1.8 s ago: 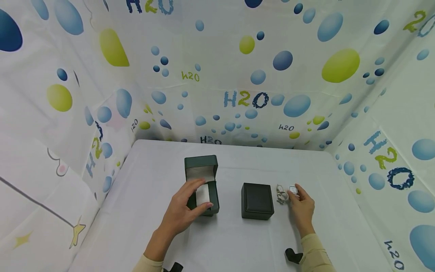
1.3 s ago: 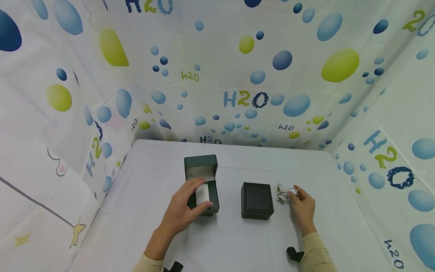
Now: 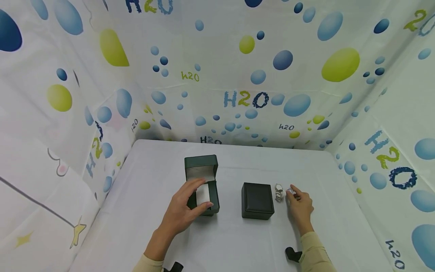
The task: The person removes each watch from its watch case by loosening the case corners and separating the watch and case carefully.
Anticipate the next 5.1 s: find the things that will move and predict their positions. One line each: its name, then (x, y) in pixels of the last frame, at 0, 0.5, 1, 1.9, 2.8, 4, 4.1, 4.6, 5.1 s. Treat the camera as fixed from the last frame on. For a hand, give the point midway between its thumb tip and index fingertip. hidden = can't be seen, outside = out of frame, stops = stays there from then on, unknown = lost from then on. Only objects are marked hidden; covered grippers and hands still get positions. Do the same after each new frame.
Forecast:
left hand: (203, 192) (203, 192) (203, 192) (203, 192) (203, 192) (187, 178) (185, 177) (182, 171) (181, 167)
right hand: (284, 188) (283, 188) (283, 185) (255, 180) (232, 188) (219, 196) (219, 196) (214, 200) (210, 201)

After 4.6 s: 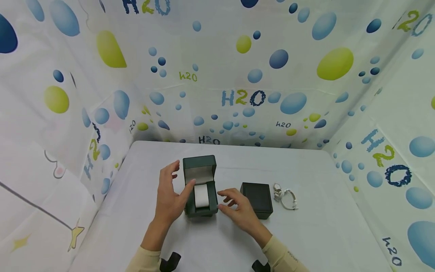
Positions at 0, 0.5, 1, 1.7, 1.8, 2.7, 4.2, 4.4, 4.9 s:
left hand: (181, 171) (180, 168) (178, 163) (181, 161) (181, 160) (183, 162) (185, 178) (185, 180) (185, 182)

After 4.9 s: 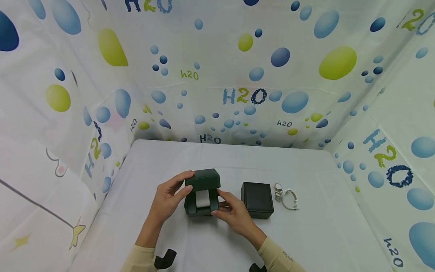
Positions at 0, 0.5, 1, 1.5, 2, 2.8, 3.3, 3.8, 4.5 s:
left hand: (186, 181) (186, 183) (186, 184) (186, 186) (186, 188) (188, 197) (189, 203) stops

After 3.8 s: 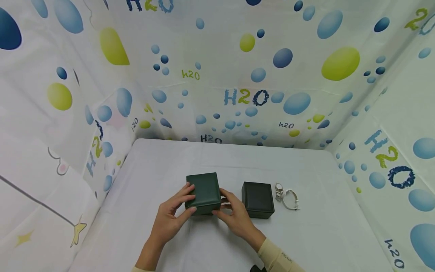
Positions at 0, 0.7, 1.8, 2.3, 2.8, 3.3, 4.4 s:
green watch case: (203, 192) (203, 192) (205, 191) (214, 188) (224, 186) (228, 186) (234, 188)
left hand: (189, 203) (188, 200) (190, 194) (200, 191) (210, 188) (214, 188) (220, 189)
right hand: (211, 200) (211, 196) (211, 194) (220, 192) (229, 190) (233, 191) (239, 192)

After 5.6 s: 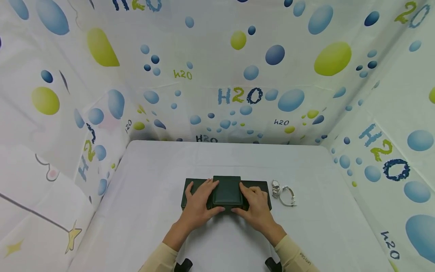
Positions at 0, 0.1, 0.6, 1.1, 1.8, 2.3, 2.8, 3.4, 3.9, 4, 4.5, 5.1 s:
green watch case: (196, 187) (196, 187) (196, 187) (196, 187) (196, 187) (196, 187) (196, 187) (196, 187) (196, 187) (196, 187) (192, 198) (189, 197)
right hand: (231, 196) (231, 197) (228, 200) (228, 201) (228, 203) (228, 202) (226, 201) (219, 199) (213, 200) (211, 201) (199, 206) (199, 209)

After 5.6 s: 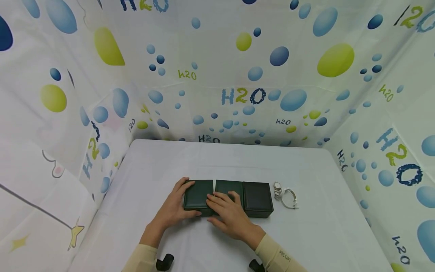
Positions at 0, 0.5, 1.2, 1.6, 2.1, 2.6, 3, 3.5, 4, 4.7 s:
green watch case: (198, 196) (195, 196) (200, 196) (208, 196) (212, 197) stops
left hand: (192, 196) (188, 196) (193, 196) (199, 196) (202, 198) (204, 198) (205, 196) (205, 195) (205, 193) (201, 188)
right hand: (202, 210) (204, 207) (208, 203) (213, 200) (216, 198) (218, 200) (219, 200) (219, 201) stops

